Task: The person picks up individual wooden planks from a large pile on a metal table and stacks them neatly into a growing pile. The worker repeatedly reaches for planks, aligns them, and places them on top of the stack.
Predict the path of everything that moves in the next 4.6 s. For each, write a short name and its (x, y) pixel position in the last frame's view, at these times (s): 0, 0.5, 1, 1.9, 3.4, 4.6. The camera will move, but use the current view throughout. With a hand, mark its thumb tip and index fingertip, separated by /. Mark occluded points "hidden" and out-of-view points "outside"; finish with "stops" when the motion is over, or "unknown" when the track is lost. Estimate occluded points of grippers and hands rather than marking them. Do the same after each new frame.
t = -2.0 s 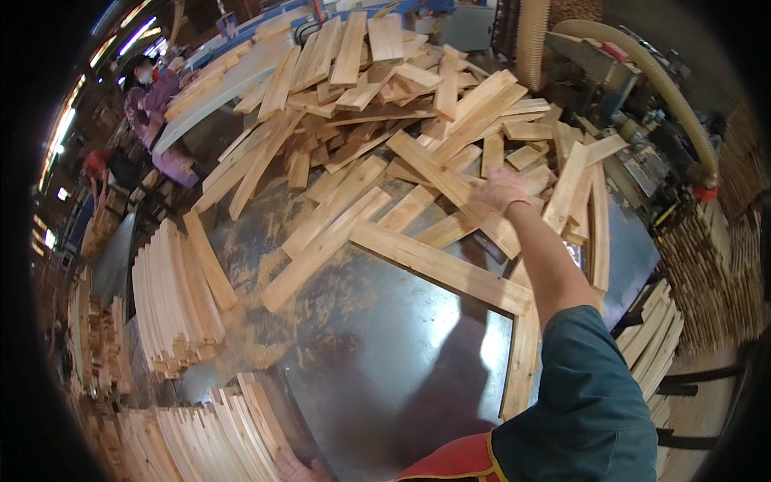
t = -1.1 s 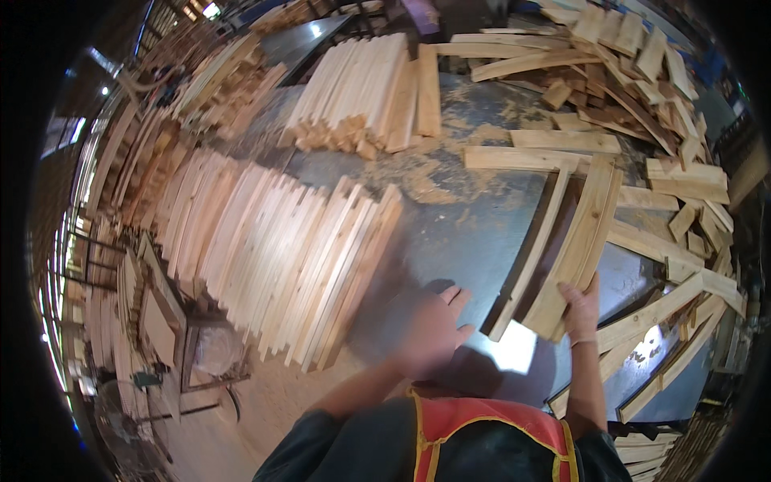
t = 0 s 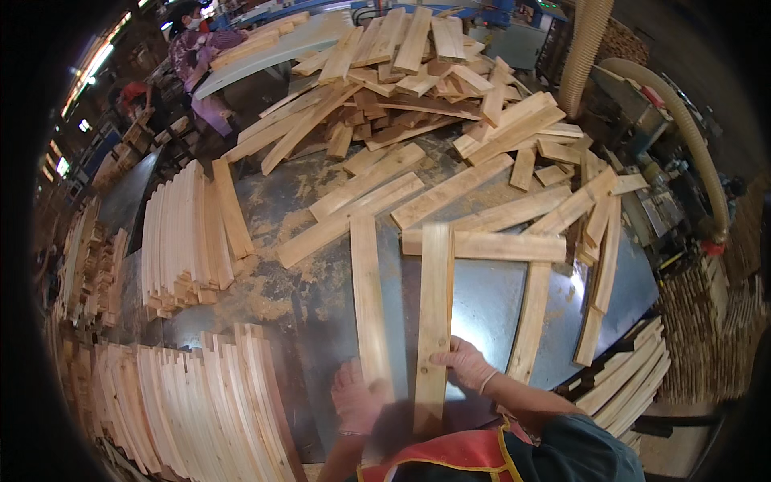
pale wooden plank: (434, 325) (374, 303) (278, 398) hidden hidden hidden
pale wooden plank: (370, 307) (274, 403) hidden hidden hidden hidden
pale wooden plank: (484, 246) (459, 268) (328, 401) (247, 438) hidden hidden
pale wooden plank: hidden hidden hidden hidden (502, 260) (425, 295)
left hand: (383, 385)/(354, 361) (404, 391)/(375, 368) (305, 456)/(274, 446) (296, 477)/(287, 467) (398, 426)/(379, 402) (302, 468)/(283, 460)
right hand: (433, 357)/(427, 342) (423, 249)/(425, 238) (340, 370)/(348, 365) (302, 404)/(305, 390) (490, 293)/(471, 276) (435, 299)/(425, 272)

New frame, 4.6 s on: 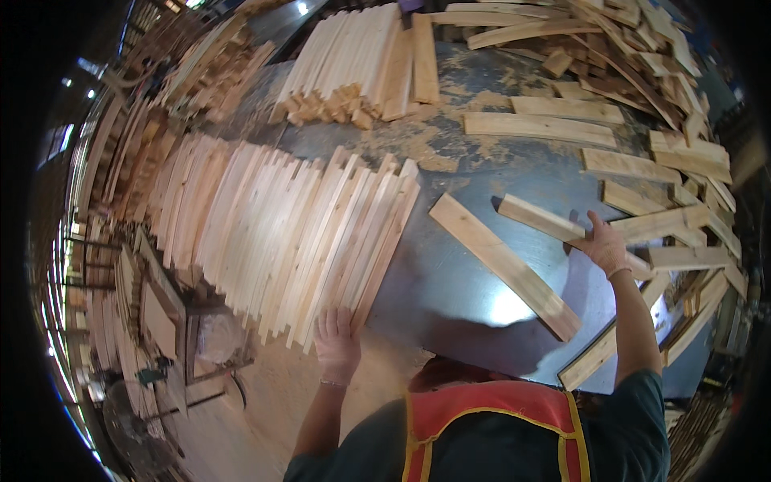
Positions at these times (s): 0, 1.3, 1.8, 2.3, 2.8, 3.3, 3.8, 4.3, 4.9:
pale wooden plank: (504, 265) (389, 256) hidden hidden hidden hidden hidden hidden hidden
pale wooden plank: (651, 225) (627, 235) (551, 237) (527, 232) (388, 257) hidden hidden hidden hidden
pale wooden plank: (713, 237) (713, 237) (663, 188) (620, 228) (440, 259) hidden hidden hidden hidden
pale wooden plank: hidden hidden (675, 282) (675, 282) (675, 282) (669, 274) (606, 272) (522, 279) (407, 263)
pale wooden plank: hidden hidden hidden (733, 243) (733, 243) (733, 243) (733, 243) (627, 220) (462, 290)
pale wooden plank: (572, 235) (663, 225) stops
left hand: (355, 328)/(345, 310) (411, 313)/(405, 277) (514, 296)/(516, 249) (498, 308)/(489, 290) (417, 351)/(408, 322) (461, 341)/(450, 296) (526, 311)/(529, 269) (488, 324)/(479, 299) (401, 322)/(383, 286)
right hand: (582, 243)/(585, 215) (632, 252)/(653, 247) (662, 204)/(680, 197) (609, 252)/(613, 245) (420, 291)/(447, 268) (644, 267)/(655, 274) (584, 290)/(579, 286) (599, 236)/(611, 223) (436, 284)/(441, 269)

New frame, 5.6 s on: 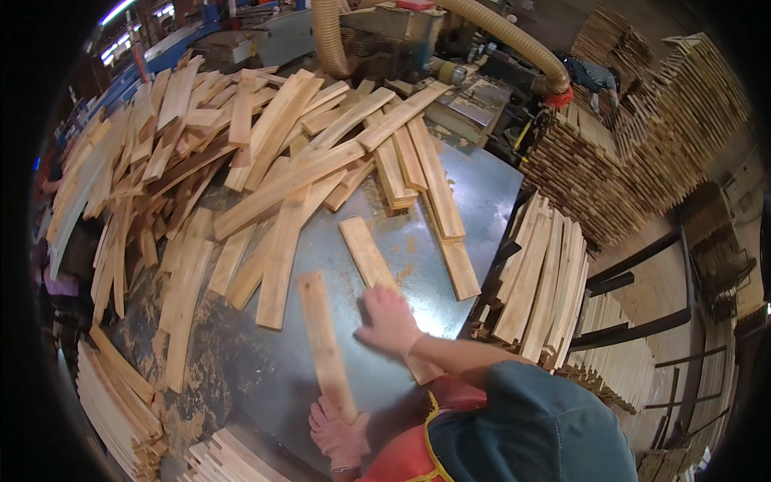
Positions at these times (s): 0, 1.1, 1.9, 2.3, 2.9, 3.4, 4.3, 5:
pale wooden plank: (325, 343) outside hidden hidden hidden hidden hidden hidden
pale wooden plank: (383, 295) (278, 455) hidden hidden hidden hidden hidden hidden
pale wooden plank: (289, 189) (289, 189) (289, 189) (244, 260) (303, 441) outside hidden hidden
pale wooden plank: (283, 259) (283, 259) (324, 338) (318, 339) (295, 447) (281, 481) hidden hidden
pale wooden plank: (259, 265) (259, 265) (318, 319) (323, 346) (291, 453) outside hidden hidden
pale wooden plank: hidden (447, 161) (447, 161) (447, 161) (447, 161) (447, 161) (447, 161) (379, 177)
left hand: (366, 420)/(318, 399) outside (347, 413)/(300, 401) (374, 401)/(328, 384) outside/(355, 471) outside (339, 423)/(304, 417) (347, 383)/(312, 372)
right hand: (363, 332)/(368, 289) (271, 435)/(265, 418) (350, 357)/(354, 354) (271, 319)/(263, 290) (356, 436)/(342, 402) (337, 353)/(332, 320) (356, 160)/(364, 143) (373, 185)/(360, 161)

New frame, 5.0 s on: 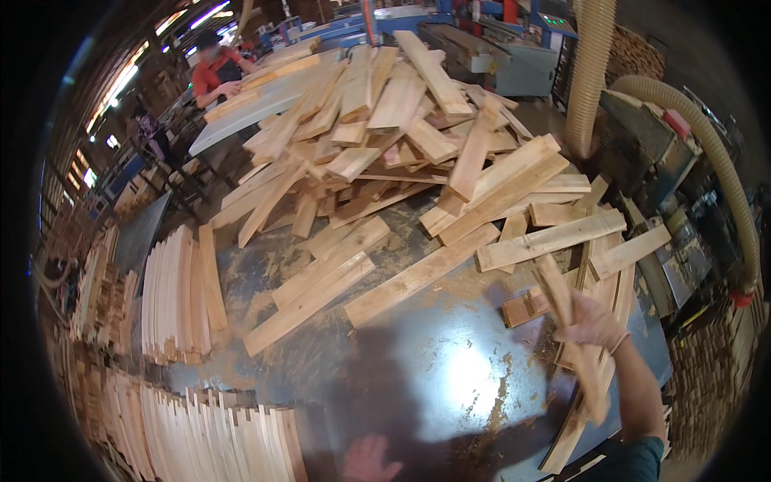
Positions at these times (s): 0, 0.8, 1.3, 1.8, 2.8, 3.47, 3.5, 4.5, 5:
pale wooden plank: (569, 331) (413, 259) (420, 143) (418, 175) hidden hidden hidden hidden hidden
pale wooden plank: (330, 261) (330, 261) (330, 261) (330, 261) (333, 266) (345, 299) (336, 298) hidden hidden
bundle of wooden planks: hidden hidden hidden hidden hidden hidden hidden (310, 459) (334, 456)
left hand: (398, 464)/(379, 437) (396, 470)/(394, 451) (414, 446)/(402, 421) (422, 452)/(412, 427) (368, 459)/(346, 444) (368, 453)/(347, 439) (368, 453)/(347, 439) outside (297, 475)/(285, 467)
right hand: (558, 336)/(561, 294) (416, 344)/(423, 321) (592, 294)/(601, 287) (383, 233)/(404, 223) (337, 274)/(323, 258) (351, 310)/(357, 288) (345, 311)/(349, 286) (334, 464)/(350, 437) (333, 448)/(342, 424)

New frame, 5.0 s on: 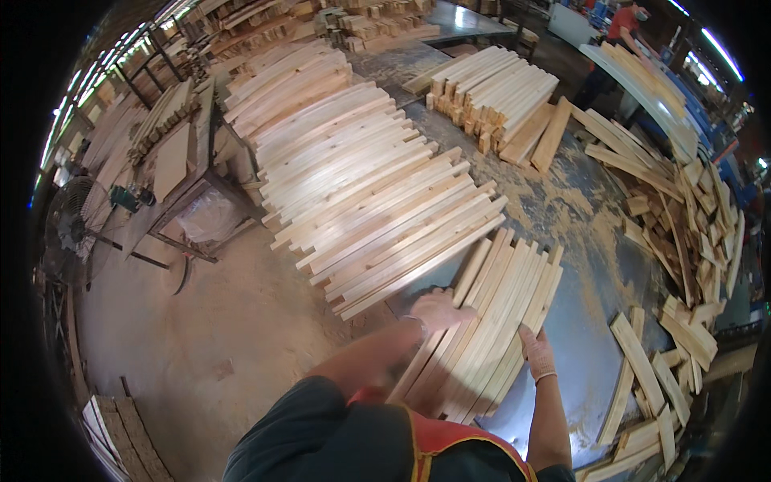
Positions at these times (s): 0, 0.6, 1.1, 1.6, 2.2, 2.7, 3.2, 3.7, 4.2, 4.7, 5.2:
bundle of wooden planks: (482, 328) (634, 256) (474, 319) (462, 310) (460, 315) (459, 312) (461, 298) (452, 289) stops
pale wooden plank: hidden hidden hidden hidden hidden (474, 354) (483, 320) (518, 358) hidden hidden hidden
pale wooden plank: hidden hidden hidden hidden hidden (455, 282) (470, 265) (399, 250) (458, 287) (611, 310) (607, 367)
left hand: (473, 314)/(446, 291) (583, 286)/(561, 205) (416, 303)/(432, 275) (346, 362)/(350, 358) (371, 326)/(394, 335) (381, 306)/(395, 313) (410, 343)/(424, 299) (373, 291)/(376, 259) (386, 300)/(393, 279) (469, 353)/(492, 318) (450, 337)/(462, 305)
right hand: (521, 329)/(529, 321) (649, 319)/(659, 301) (476, 370)/(499, 351) (468, 352)/(492, 328) (453, 379)/(464, 363) (443, 393)/(432, 376) (418, 375)/(440, 353) (442, 398)/(469, 386) (480, 373)/(515, 336) (586, 370)/(597, 363) (582, 405)/(589, 408)

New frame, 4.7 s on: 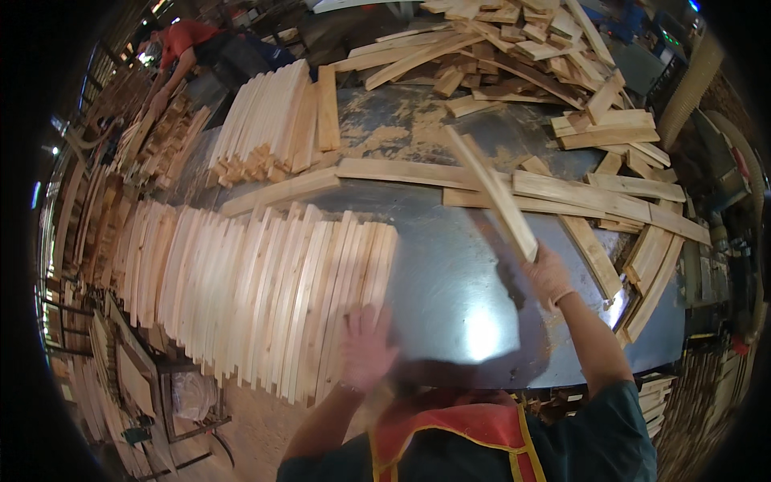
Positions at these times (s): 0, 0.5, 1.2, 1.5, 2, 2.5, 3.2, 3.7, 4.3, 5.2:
pale wooden plank: (492, 193) (546, 235) (461, 342) (473, 333) (486, 327) (649, 400) outside (586, 469) hidden hidden
pale wooden plank: hidden (369, 299) (428, 317) (436, 321) (471, 322) (648, 393) (587, 479) (586, 465) hidden hidden
left hand: (394, 344)/(379, 306) (371, 345)/(354, 315) (432, 340)/(443, 322) (433, 346)/(448, 332) (477, 344)/(470, 312) (484, 303)/(478, 270) (441, 290)/(440, 262) (430, 299)/(433, 269) (464, 320)/(457, 291) (313, 387)/(323, 385)
right hand: (518, 263)/(527, 245) (554, 287)/(566, 281) (449, 385)/(464, 343) (454, 389)/(479, 347) (453, 385)/(487, 345) (601, 421)/(627, 416) outside (573, 477)/(583, 480) (608, 287)/(636, 286) (400, 316)/(408, 303)

